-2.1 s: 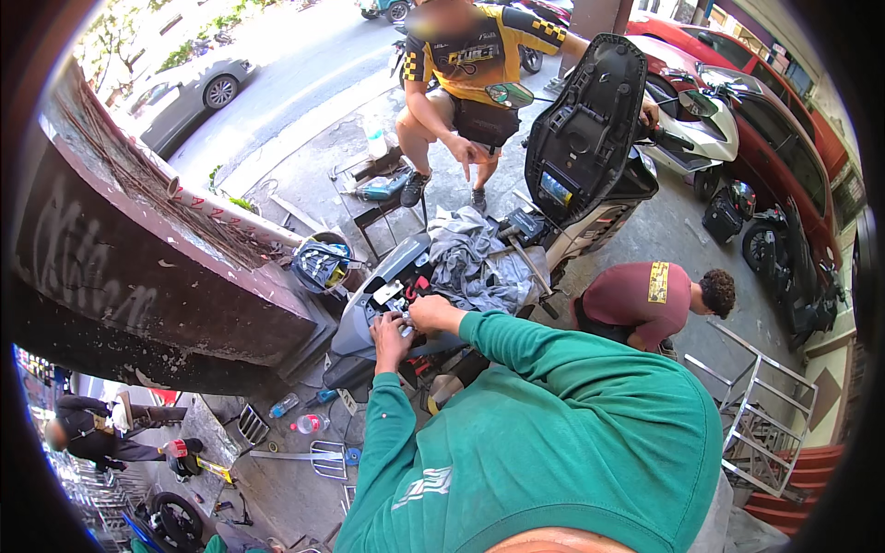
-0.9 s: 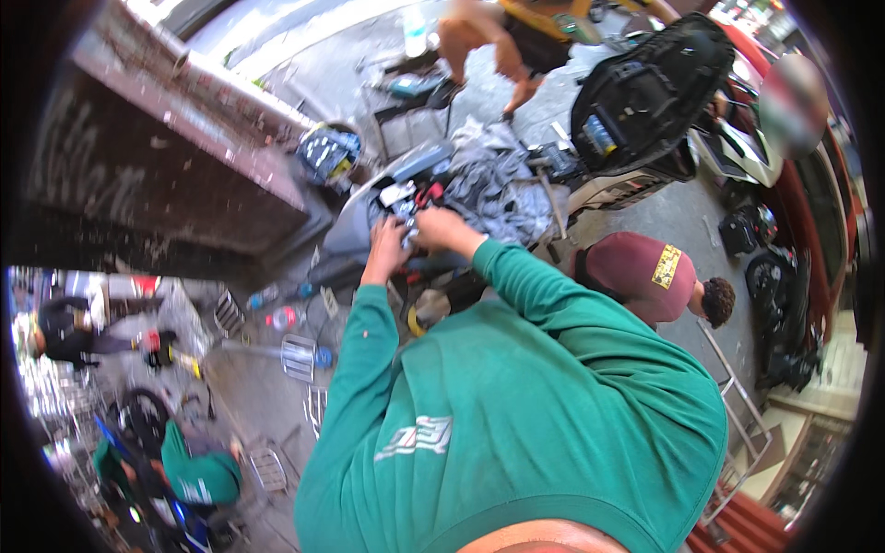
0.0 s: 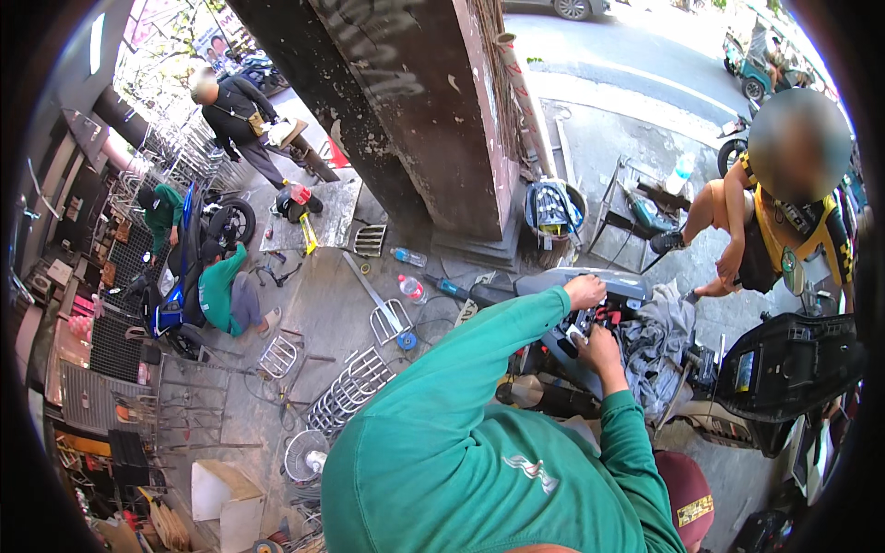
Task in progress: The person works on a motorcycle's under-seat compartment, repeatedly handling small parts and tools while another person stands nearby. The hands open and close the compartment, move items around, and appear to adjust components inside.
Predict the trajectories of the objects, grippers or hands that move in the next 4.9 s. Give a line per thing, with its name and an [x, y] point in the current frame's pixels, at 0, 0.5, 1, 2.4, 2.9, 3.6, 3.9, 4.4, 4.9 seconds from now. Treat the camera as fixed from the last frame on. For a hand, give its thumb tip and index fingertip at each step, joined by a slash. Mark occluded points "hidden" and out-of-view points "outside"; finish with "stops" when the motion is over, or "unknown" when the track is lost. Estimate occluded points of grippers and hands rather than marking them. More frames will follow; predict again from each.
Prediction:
left hand: [595, 300]/[594, 295] [586, 296]/[580, 297] [586, 290]/[580, 289] stops
right hand: [577, 335]/[591, 337] [576, 336]/[584, 335] stops

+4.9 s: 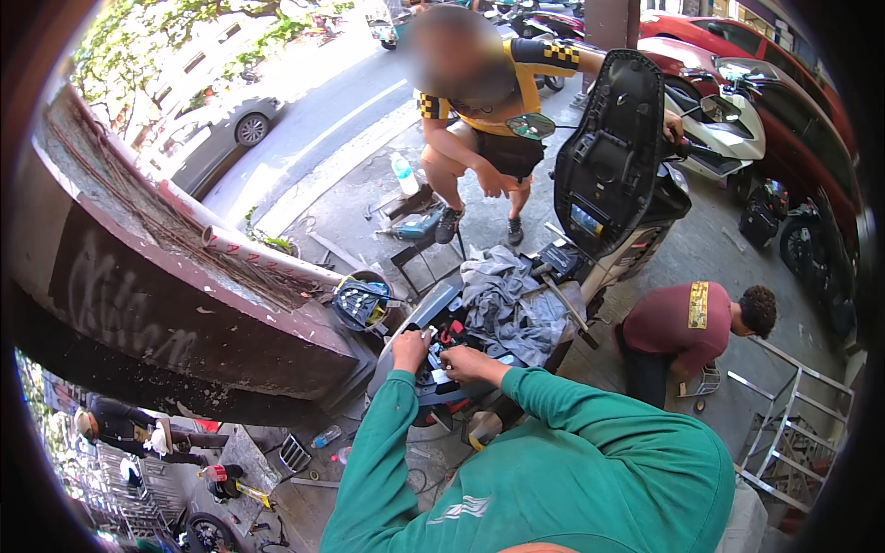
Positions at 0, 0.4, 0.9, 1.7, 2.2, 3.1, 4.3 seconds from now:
silver metal bracket plate: [429, 333] [429, 334] [430, 334] [429, 333] [416, 343] [421, 335] [412, 343]
small brownish metal block: hidden hidden hidden [476, 355] [474, 345] [470, 325] hidden
left hand: [428, 335]/[417, 338] [427, 333]/[416, 336] [433, 336]/[417, 334] [430, 332]/[416, 335] [426, 347]/[413, 337] [474, 331]/[468, 327] [420, 353]/[409, 345]
right hand: [449, 371]/[448, 365] [449, 372]/[450, 367] [447, 371]/[449, 362] [462, 340]/[460, 348] [420, 335]/[434, 335] [498, 292]/[499, 296] [426, 340]/[427, 336]

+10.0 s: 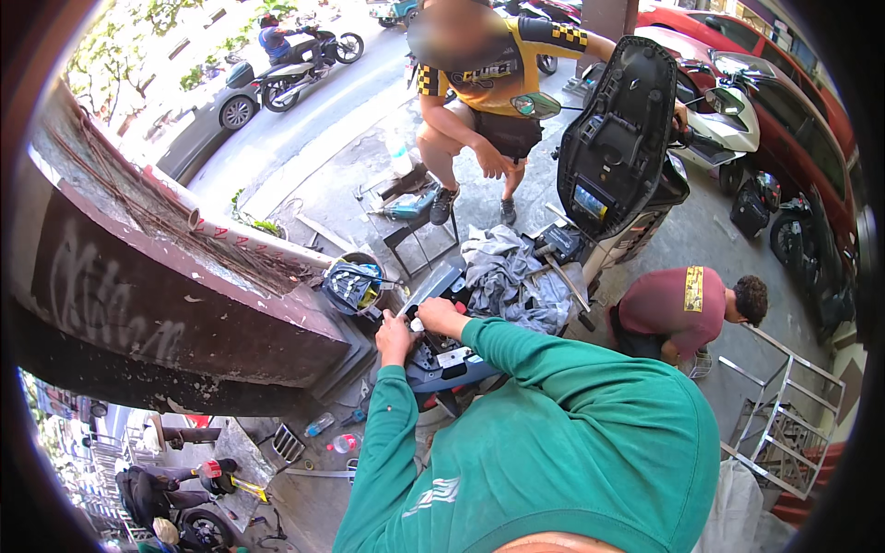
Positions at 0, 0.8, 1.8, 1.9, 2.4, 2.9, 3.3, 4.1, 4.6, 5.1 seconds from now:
right hand: [424, 322]/[428, 318] [423, 321]/[430, 312] [423, 319]/[426, 309] [424, 321]/[427, 314] [423, 316]/[430, 313] [421, 320]/[429, 312] [425, 324]/[423, 316] [423, 323]/[427, 320] [426, 314]/[428, 310] [439, 292]/[447, 302]

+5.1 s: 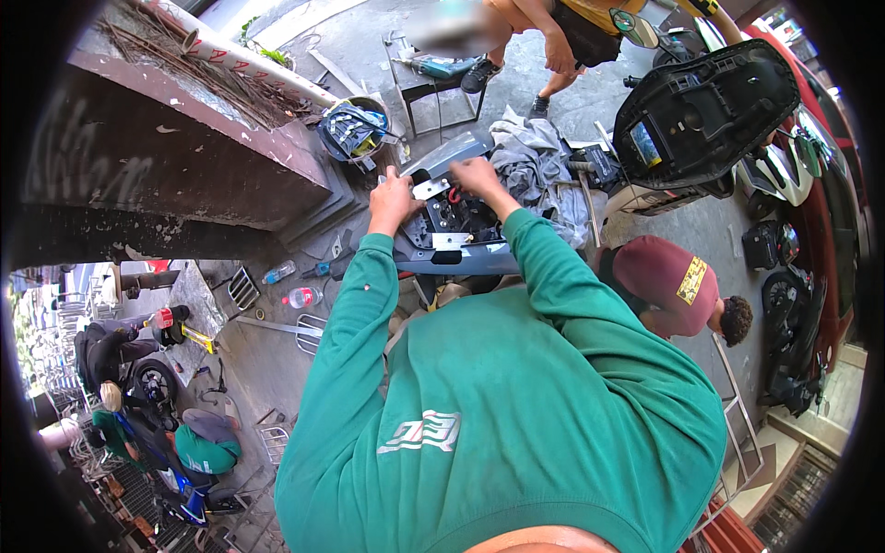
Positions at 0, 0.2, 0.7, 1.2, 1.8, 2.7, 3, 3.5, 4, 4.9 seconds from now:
right hand: [453, 164]/[458, 177] [437, 178]/[451, 182] [439, 185]/[456, 182] [439, 184]/[454, 183] [436, 181]/[447, 180] [445, 183]/[458, 180] [439, 181]/[451, 179] [444, 185]/[459, 181] [441, 181]/[452, 180] [436, 180]/[446, 177]

